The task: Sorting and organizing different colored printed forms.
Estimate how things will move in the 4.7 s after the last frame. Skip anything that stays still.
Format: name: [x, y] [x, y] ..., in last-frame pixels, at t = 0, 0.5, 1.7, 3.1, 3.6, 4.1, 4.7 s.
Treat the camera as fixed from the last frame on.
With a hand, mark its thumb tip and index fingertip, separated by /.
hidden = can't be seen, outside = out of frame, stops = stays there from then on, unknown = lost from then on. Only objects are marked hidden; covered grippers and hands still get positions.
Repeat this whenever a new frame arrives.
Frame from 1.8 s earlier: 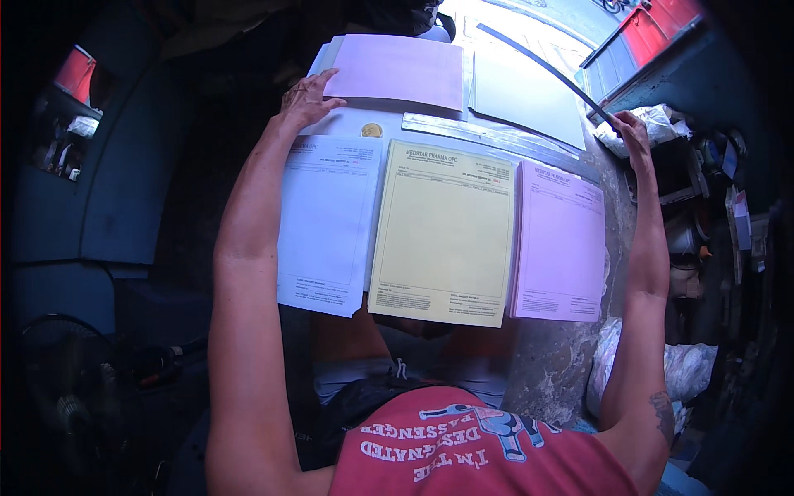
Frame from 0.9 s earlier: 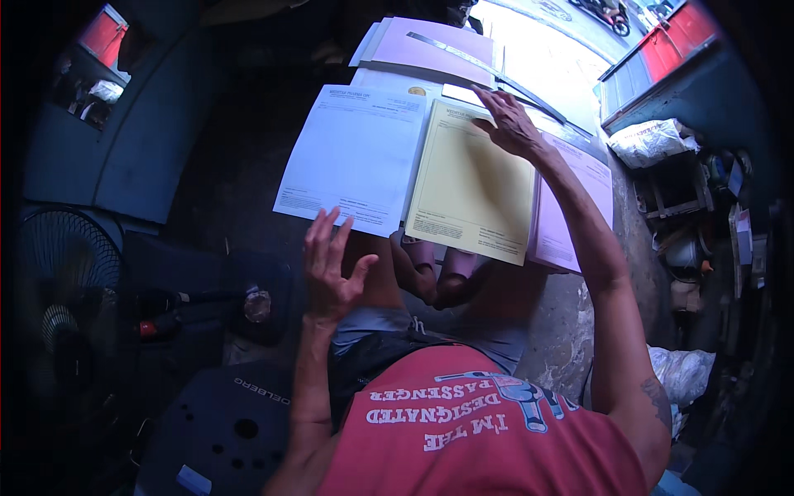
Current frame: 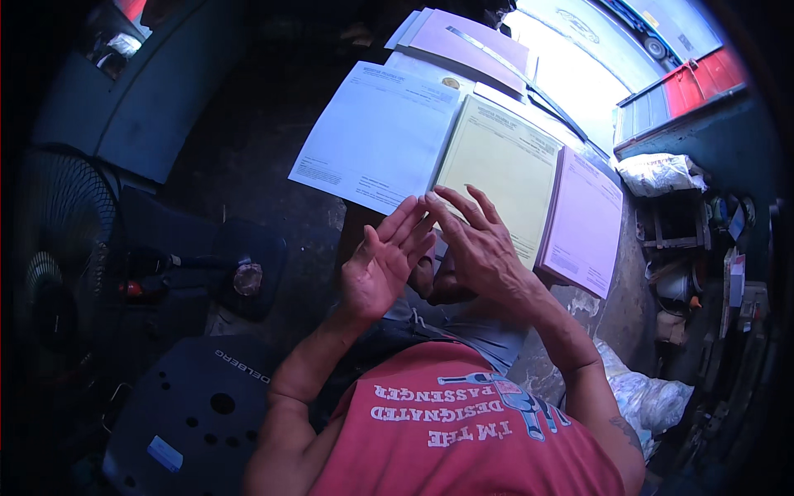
collated bundle of white, yellow and pink forms: [378, 136] [378, 136] [456, 152] [592, 207] [583, 238] [577, 232] [591, 220]
white printed form: hidden hidden [352, 129] [352, 129] [352, 129] [349, 135] [405, 115]
left hand: [363, 220]/[412, 199] [414, 257]/[415, 265] [464, 259]/[480, 233] [544, 282]/[559, 264] [548, 284]/[560, 269] [321, 196]/[340, 179] [434, 176]/[471, 156]
right hand: [452, 233]/[435, 190] [446, 261]/[450, 277] [495, 198]/[487, 176] [608, 256]/[608, 245] [580, 295]/[585, 279] [587, 293]/[585, 277] [612, 276]/[609, 262]

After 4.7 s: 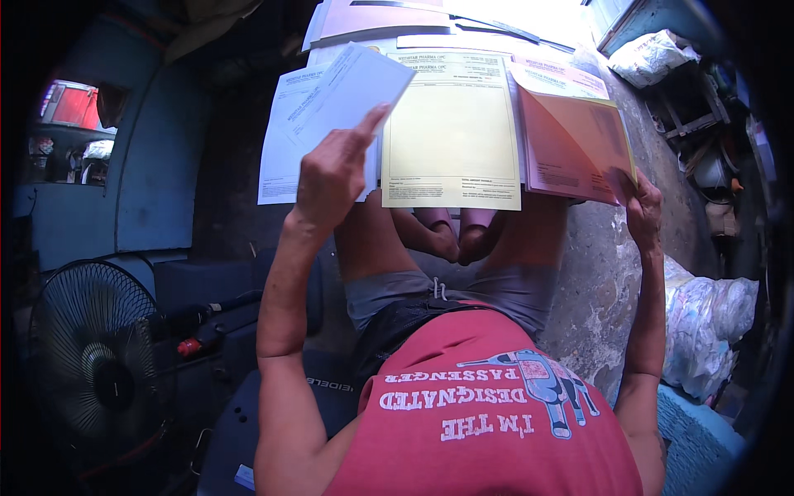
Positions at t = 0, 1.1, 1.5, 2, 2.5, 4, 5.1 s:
collated bundle of white, yellow and pink forms: [577, 122] [453, 123] [456, 120] [547, 96] [572, 139] [582, 124] [454, 122]
white printed form: hidden [324, 134] [324, 134] [324, 134] [324, 134] [343, 97] hidden
left hand: [370, 145]/[387, 111] [432, 208]/[439, 199] [448, 186]/[454, 174] [554, 197]/[562, 170] [535, 199]/[542, 182] [364, 158]/[386, 133] [468, 205]/[469, 189]
right hand: [626, 176]/[617, 161] [489, 176]/[485, 168] [473, 178]/[482, 169] [601, 132]/[591, 123] [609, 203]/[599, 185] [627, 167]/[617, 152] [481, 168]/[484, 160]

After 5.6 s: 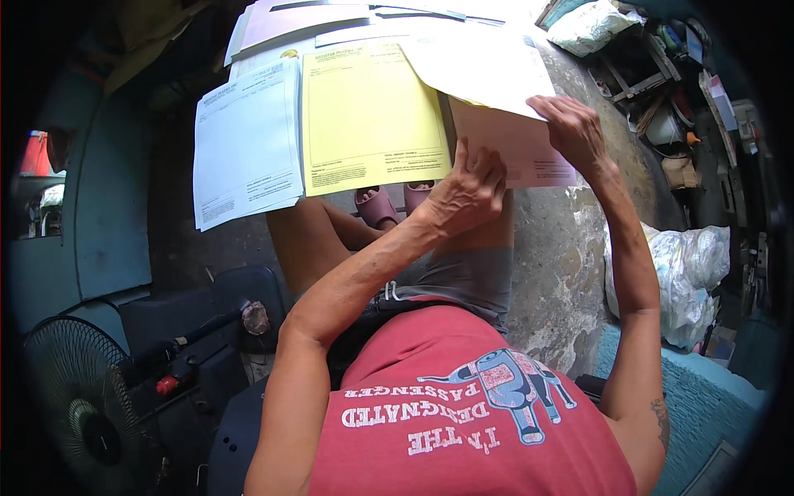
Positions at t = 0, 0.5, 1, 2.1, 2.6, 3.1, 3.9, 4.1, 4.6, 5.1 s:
collated bundle of white, yellow and pink forms: [481, 74] [499, 111] [499, 104] [516, 99] [456, 47] [375, 113] [503, 95] [501, 109] [504, 101] [505, 94]
white printed form: [246, 146] [246, 146] [242, 162] [331, 91] [378, 116] hidden hidden hidden hidden hidden
white printed form: hidden hidden hidden hidden hidden [242, 150] [242, 150] [242, 150] [242, 150] [245, 121]
left hand: [488, 186]/[495, 163] [465, 194]/[470, 166] [230, 240]/[231, 221] [352, 156]/[369, 137] [366, 195]/[371, 184] [365, 197]/[369, 181] [484, 182]/[491, 166] [490, 179]/[493, 170] [269, 226]/[248, 192] [254, 188]/[254, 160]
right hand: [542, 110]/[531, 100] [554, 173]/[539, 154] [562, 166]/[544, 147] [572, 140]/[560, 126] [499, 90]/[487, 74] [414, 179]/[414, 166] [557, 143]/[547, 135] [544, 176]/[538, 156] [560, 165]/[546, 148] [569, 151]/[557, 135]

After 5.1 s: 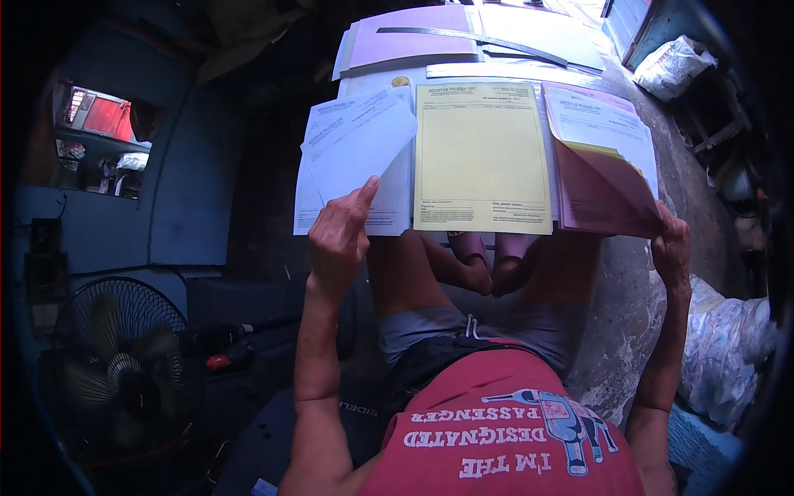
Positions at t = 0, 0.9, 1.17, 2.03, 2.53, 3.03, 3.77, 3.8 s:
collated bundle of white, yellow and pink forms: [604, 151] [484, 142] [478, 163] [603, 160] [603, 166] [604, 155] [586, 94] [572, 87]
white printed form: [360, 143] [481, 209] hidden hidden hidden hidden hidden hidden
white printed form: hidden [357, 171] [357, 171] [357, 171] [357, 171] [352, 166] [482, 157] [483, 160]
left hand: [363, 209]/[369, 184] [467, 242]/[468, 230] [458, 238]/[461, 227] [583, 242]/[590, 227] [461, 242]/[456, 211] [317, 226]/[322, 215] [464, 228]/[469, 215] [462, 229]/[468, 217]
right hand: [656, 217]/[647, 198] [518, 175]/[519, 169] [498, 225]/[504, 212] [645, 211]/[636, 200] [645, 231]/[635, 215] [660, 217]/[650, 199] [628, 138]/[618, 127] [618, 134]/[608, 122]

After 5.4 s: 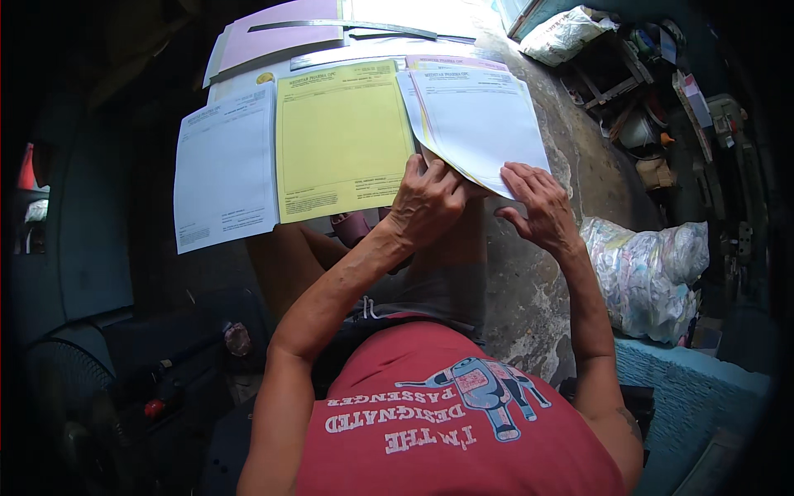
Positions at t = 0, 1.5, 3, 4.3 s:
collated bundle of white, yellow and pink forms: [475, 126] [483, 84] [443, 105] [476, 116]
white printed form: [225, 170] [348, 127] hidden hidden
left hand: [464, 195]/[467, 179] [353, 215]/[343, 193] [467, 194]/[473, 169] [215, 246]/[218, 222]
right hand: [518, 192]/[508, 172] [532, 132]/[523, 113] [520, 140]/[510, 130] [527, 179]/[513, 162]

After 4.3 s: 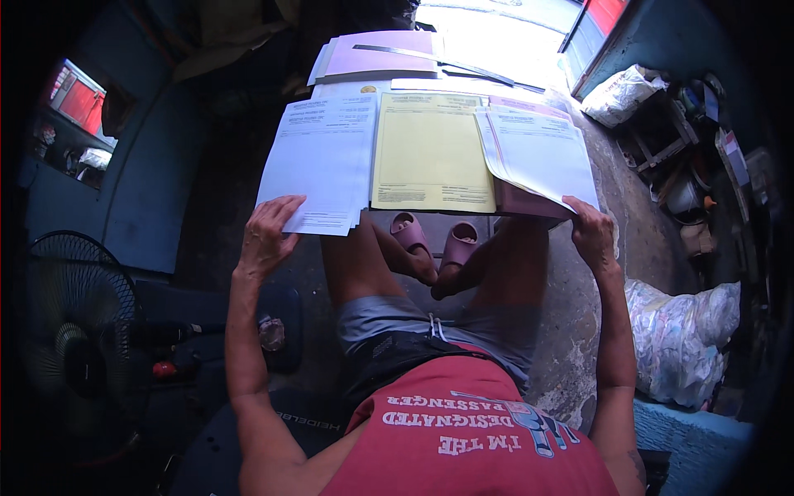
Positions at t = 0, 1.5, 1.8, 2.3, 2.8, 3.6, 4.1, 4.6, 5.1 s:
collated bundle of white, yellow and pink forms: [540, 155] [516, 102] [442, 146] [440, 136] [535, 139] [542, 155] [543, 156] [549, 155] [562, 138]
white printed form: [316, 167] [442, 155] [435, 202] hidden hidden hidden hidden hidden hidden
white printed form: hidden [323, 163] [323, 163] [323, 163] [323, 163] [323, 163] [323, 161] [337, 121] [442, 151]
left hand: [291, 223]/[302, 201] [425, 222]/[423, 210] [423, 228]/[427, 218] [475, 238]/[478, 223] [525, 224]/[530, 200] [324, 236]/[321, 206] [294, 214]/[299, 205] [342, 160]/[362, 130] [436, 218]/[438, 203]
right hand: [579, 215]/[568, 198] [550, 136]/[545, 125] [467, 185]/[467, 180] [471, 169]/[470, 161] [576, 179]/[566, 169] [582, 216]/[570, 200] [583, 213]/[570, 194] [593, 195]/[587, 185] [590, 168]/[587, 162]

